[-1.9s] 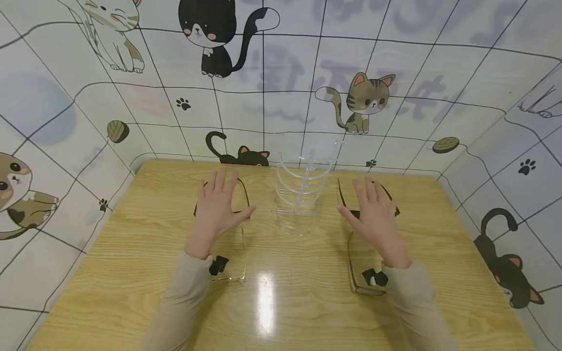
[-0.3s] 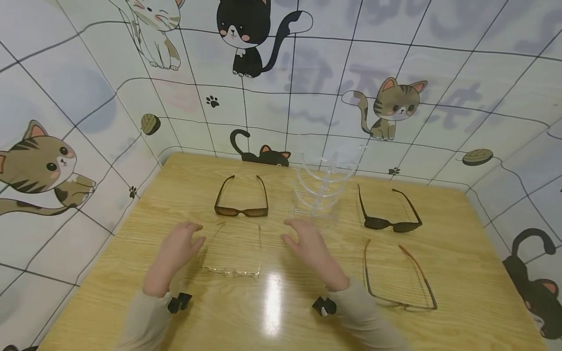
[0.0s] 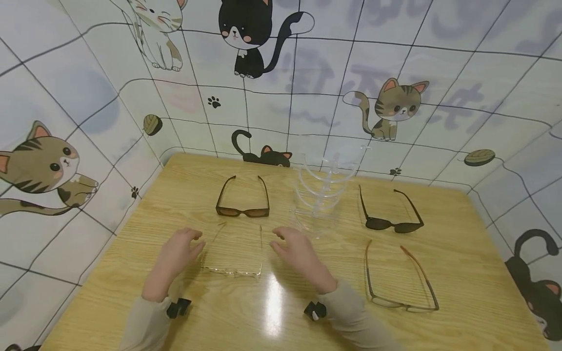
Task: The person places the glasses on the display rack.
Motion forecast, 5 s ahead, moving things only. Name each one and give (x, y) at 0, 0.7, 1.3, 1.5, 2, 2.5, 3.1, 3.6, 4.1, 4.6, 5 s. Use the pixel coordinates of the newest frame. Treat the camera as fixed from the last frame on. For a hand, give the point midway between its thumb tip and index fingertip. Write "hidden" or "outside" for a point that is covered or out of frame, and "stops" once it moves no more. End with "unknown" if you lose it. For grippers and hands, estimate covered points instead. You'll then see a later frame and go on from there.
thin gold wire-frame glasses: (232, 272) (232, 272) (235, 272) (237, 271) (252, 265) (271, 253) (302, 230) (326, 204) (337, 180) (339, 169) (340, 167)
left hand: (205, 240) (209, 250) (211, 251) (214, 251) (228, 242) (243, 228) (269, 202) (291, 178) (306, 157) (311, 148) (311, 148)
right hand: (275, 239) (265, 254) (266, 257) (268, 257) (283, 248) (305, 236) (343, 212) (366, 187) (376, 165) (377, 155) (375, 155)

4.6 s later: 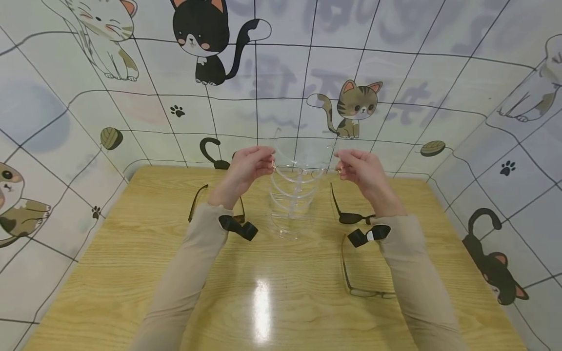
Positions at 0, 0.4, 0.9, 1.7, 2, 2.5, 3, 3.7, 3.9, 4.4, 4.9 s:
left hand: (278, 151) (278, 151) (278, 150) (278, 151) (278, 150) (278, 150) (278, 150) (277, 150) (276, 151) (259, 167) (246, 186)
right hand: (340, 154) (338, 154) (338, 153) (338, 154) (338, 154) (338, 154) (336, 155) (334, 157) (334, 157) (342, 172) (330, 198)

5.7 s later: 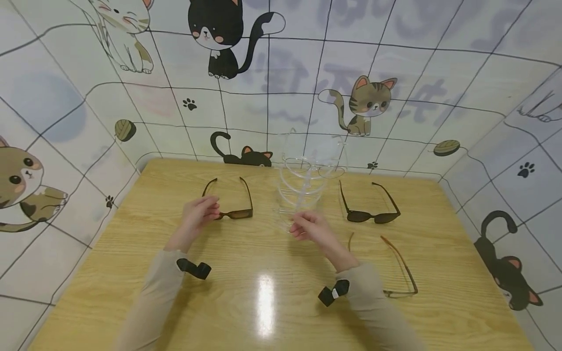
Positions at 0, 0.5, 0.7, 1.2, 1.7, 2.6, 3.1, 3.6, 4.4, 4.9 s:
brown rectangular sunglasses: (226, 214) (226, 214) (226, 214) (225, 213) (225, 213) (224, 217) (226, 225) (231, 235) (249, 246) (261, 250)
left hand: (222, 198) (201, 202) (198, 202) (201, 201) (201, 203) (198, 203) (200, 209) (207, 218) (223, 224) (237, 224)
right hand: (294, 219) (267, 214) (261, 208) (256, 201) (255, 200) (254, 201) (259, 208) (265, 218) (285, 232) (297, 238)

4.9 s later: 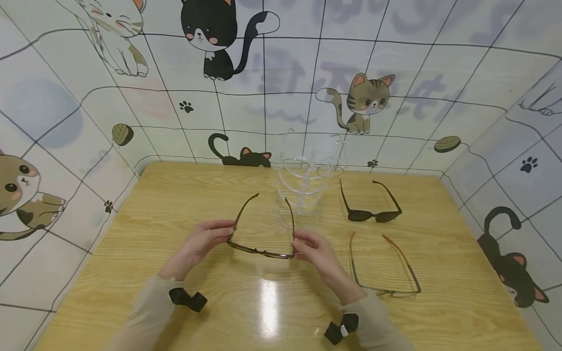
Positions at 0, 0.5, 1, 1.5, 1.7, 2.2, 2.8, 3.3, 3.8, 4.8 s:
brown rectangular sunglasses: (260, 252) (273, 252) (287, 245) (296, 222) (298, 214) (299, 208) stops
left hand: (236, 226) (250, 226) (263, 221) (273, 203) (274, 197) (275, 192) (276, 194) (273, 195) (271, 202) (305, 228)
right hand: (297, 239) (311, 242) (324, 234) (331, 211) (331, 204) (331, 197) (332, 197) (332, 197) (345, 205) (377, 228)

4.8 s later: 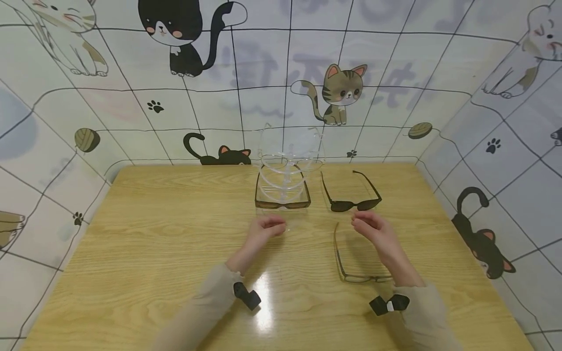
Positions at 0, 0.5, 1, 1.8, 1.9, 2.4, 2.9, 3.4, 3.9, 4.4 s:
gray-frame glasses with orange temples: (371, 278) (371, 278) (371, 278) (371, 278) (372, 277) (373, 277) (365, 271) (353, 263) (338, 256) (318, 245)
left hand: (288, 224) (309, 230) (327, 246) (343, 259) (344, 259) (344, 259) (336, 249) (323, 241) (306, 236) (285, 228)
right hand: (357, 218) (372, 226) (388, 235) (398, 248) (397, 249) (396, 253) (393, 248) (382, 238) (368, 227) (348, 215)

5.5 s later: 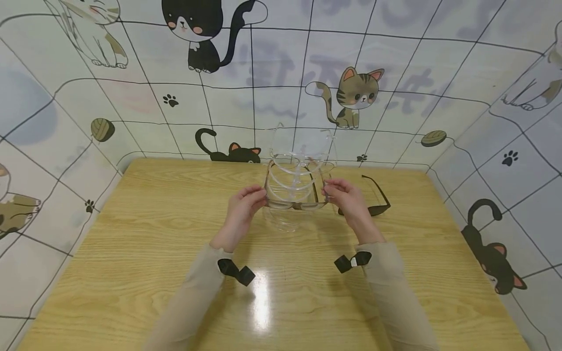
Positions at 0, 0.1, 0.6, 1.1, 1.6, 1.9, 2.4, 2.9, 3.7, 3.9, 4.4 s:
gray-frame glasses with orange temples: (297, 204) (296, 200) (294, 191) stops
left hand: (267, 190) (267, 186) (268, 179) (267, 179) (268, 179) (265, 182) (285, 204) (312, 211) (348, 206) (348, 205) (344, 202)
right hand: (328, 183) (328, 180) (326, 176) (324, 177) (324, 178) (329, 180) (349, 191) (370, 197) (398, 198) stops

